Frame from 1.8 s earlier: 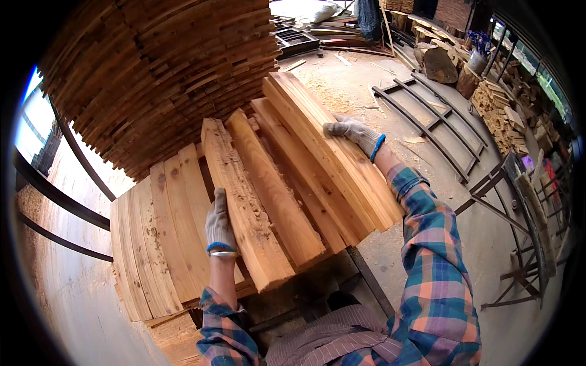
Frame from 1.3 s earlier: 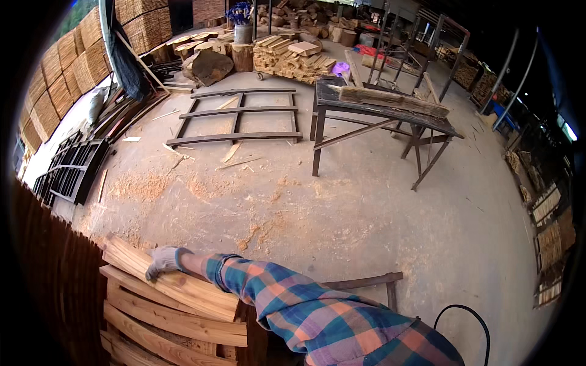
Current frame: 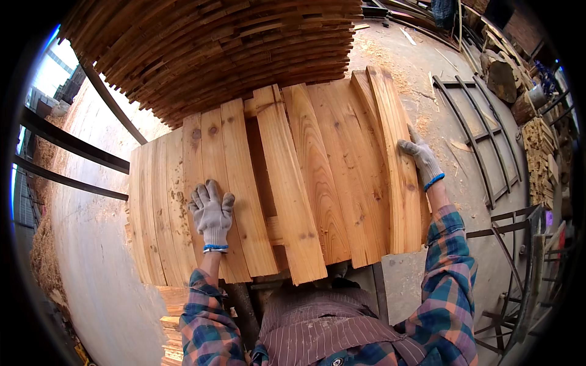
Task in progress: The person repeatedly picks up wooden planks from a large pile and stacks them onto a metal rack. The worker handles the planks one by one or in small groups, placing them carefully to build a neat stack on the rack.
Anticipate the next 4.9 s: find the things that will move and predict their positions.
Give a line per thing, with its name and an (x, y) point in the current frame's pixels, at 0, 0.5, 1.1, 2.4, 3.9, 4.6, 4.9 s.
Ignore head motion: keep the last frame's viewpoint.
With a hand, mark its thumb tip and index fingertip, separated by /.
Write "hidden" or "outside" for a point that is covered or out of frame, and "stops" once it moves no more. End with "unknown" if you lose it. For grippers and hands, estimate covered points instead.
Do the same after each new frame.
rough-edged wooden plank: (288, 183) (288, 183) (305, 173) (268, 255) (263, 295) (239, 295) (218, 294)
wooden plank: (400, 157) (384, 156) (410, 148) (387, 145) (288, 70) (260, 82) (228, 91)
left hand: (230, 196)/(209, 181) (231, 191)/(211, 179) (274, 177)/(236, 161) (226, 259)/(226, 240) (249, 294)/(250, 289) (255, 303)/(251, 296) (214, 303)/(215, 298)
right hand: (400, 142)/(405, 128) (370, 150)/(392, 117) (400, 148)/(413, 119) (379, 143)/(378, 118) (318, 71)/(299, 64) (284, 81)/(268, 76) (243, 88)/(231, 88)

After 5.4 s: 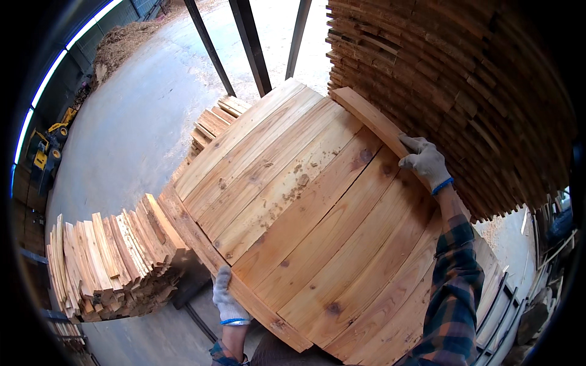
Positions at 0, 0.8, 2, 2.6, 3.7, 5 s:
rough-edged wooden plank: (229, 277) (221, 267) (348, 315) (349, 317) (454, 221) (476, 235)
wooden plank: (389, 135) (349, 129) (349, 129) (349, 129) (351, 130) (358, 120)
narrow wooden plank: hidden hidden (457, 304) (464, 309) (473, 326) (473, 326)
left hand: (224, 272)/(226, 267) (227, 275)/(231, 268) (357, 300)/(351, 304) (351, 296)/(355, 299) (377, 173)/(392, 137) (242, 292)/(232, 252)
right hand: (400, 161)/(399, 137) (220, 146)/(227, 132) (439, 352)/(466, 338) (437, 337)/(466, 325) (482, 261)/(479, 230) (444, 251)/(452, 237)

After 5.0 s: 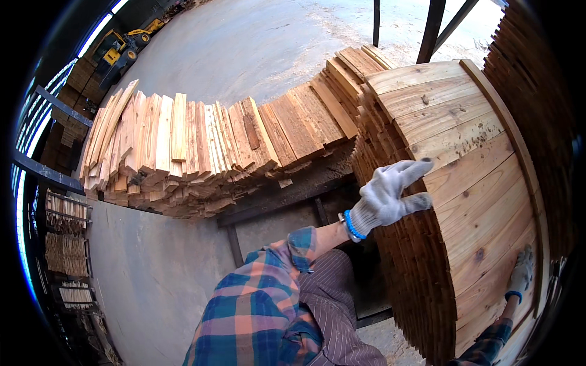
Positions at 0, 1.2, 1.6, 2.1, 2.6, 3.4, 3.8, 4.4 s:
wooden plank: (502, 114) (502, 114) (502, 114) (502, 114) (502, 114) (498, 112) (473, 134) (454, 140)
arch-grained wooden plank: (261, 133) (264, 124) (281, 178) (387, 136) (412, 128) (447, 178) stops
smooth wooden plank: hidden hidden (287, 182) (389, 128) (422, 131) (545, 189) (539, 138) (501, 124)
left hand: (430, 205)/(424, 162) (255, 195)/(257, 198) (274, 177)/(283, 182) (370, 150)/(382, 123) (354, 166)/(361, 149) (498, 145)/(512, 115) (470, 143)/(496, 128) (452, 160)/(479, 138)
right hand: (522, 254)/(527, 246) (276, 157)/(282, 156) (283, 223)/(289, 220) (399, 202)/(424, 156) (440, 220)/(462, 174) (516, 274)/(544, 248) (535, 186)/(549, 163) (501, 146)/(508, 128)

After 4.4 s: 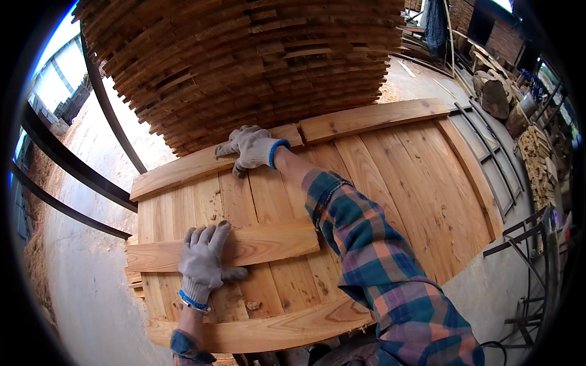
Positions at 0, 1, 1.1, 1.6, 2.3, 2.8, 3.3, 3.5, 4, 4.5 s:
wooden plank: (224, 249) (315, 217) (399, 225) (437, 219) (420, 251) hidden hidden hidden hidden hidden
arch-grained wooden plank: (261, 331) (261, 331) (262, 323) (254, 303) (232, 303) (201, 316) stops
smooth wooden plank: (215, 161) (209, 151) stops
bundle of rough planks: hidden hidden hidden hidden hidden (208, 362) (208, 362) (208, 362) (210, 362) (219, 354)
left hand: (245, 276)/(223, 225) (281, 316)/(237, 254) (252, 348)/(227, 300) (241, 335)/(220, 294) (265, 331)/(241, 287) (237, 365)/(230, 357) (247, 365)/(254, 363) (247, 363)/(252, 363) (250, 363)/(252, 365) outside/(272, 365)
right hand: (239, 178)/(221, 153) (418, 248)/(391, 203) (449, 250)/(434, 207) (452, 234)/(422, 206) (450, 245)/(430, 225) (306, 355)/(299, 336) (232, 332)/(237, 330) (218, 347)/(216, 340) outside outside/(196, 364)

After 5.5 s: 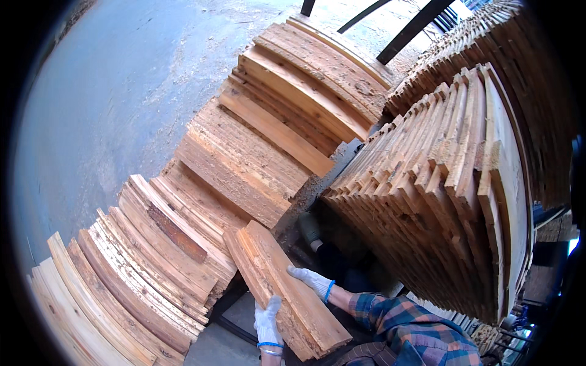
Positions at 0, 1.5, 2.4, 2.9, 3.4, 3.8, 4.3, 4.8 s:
bundle of rough planks: (286, 288) (509, 200) (499, 170) (496, 169) (491, 168) (491, 173) (488, 180) (488, 183)
left hand: (276, 299)/(267, 289) (491, 132)/(479, 97) (484, 121)/(467, 110) (492, 124)/(468, 101) (493, 126)/(464, 103) (502, 129)/(473, 110) (499, 102)/(475, 81) (506, 89)/(474, 77)
right hand: (290, 268)/(280, 278) (525, 194)/(521, 187) (513, 179)/(523, 181) (514, 209)/(527, 202) (522, 200)/(524, 199) (522, 211)/(524, 206) (522, 210)/(522, 202) (520, 217)/(520, 210)

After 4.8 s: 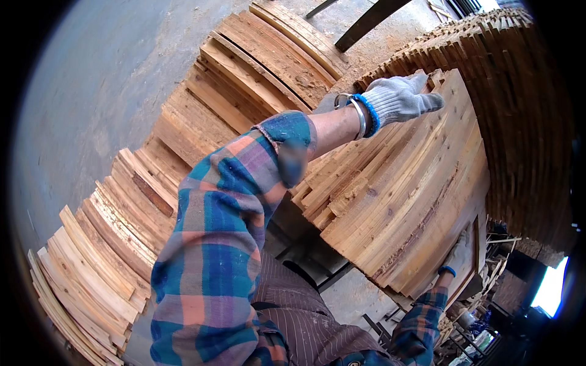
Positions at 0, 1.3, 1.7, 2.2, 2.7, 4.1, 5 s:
bundle of pale planks: hidden (81, 345) (71, 327) (67, 320) (68, 319) (78, 339) (91, 311)
pale knotty plank: hidden (82, 326) (83, 326) (81, 318) (81, 313) (73, 333) (88, 326)
left hand: (445, 109)/(418, 83) (110, 352)/outside (105, 347)/(85, 350) (101, 346)/(84, 348) (100, 347)/(84, 349) (85, 354)/(81, 345) (120, 337)/(99, 321)
right hand: (463, 233)/(468, 225) (144, 295)/(126, 255) (102, 325)/(94, 298) (104, 329)/(96, 303) (99, 318)/(98, 304) (93, 343)/(90, 330) (133, 331)/(125, 311)

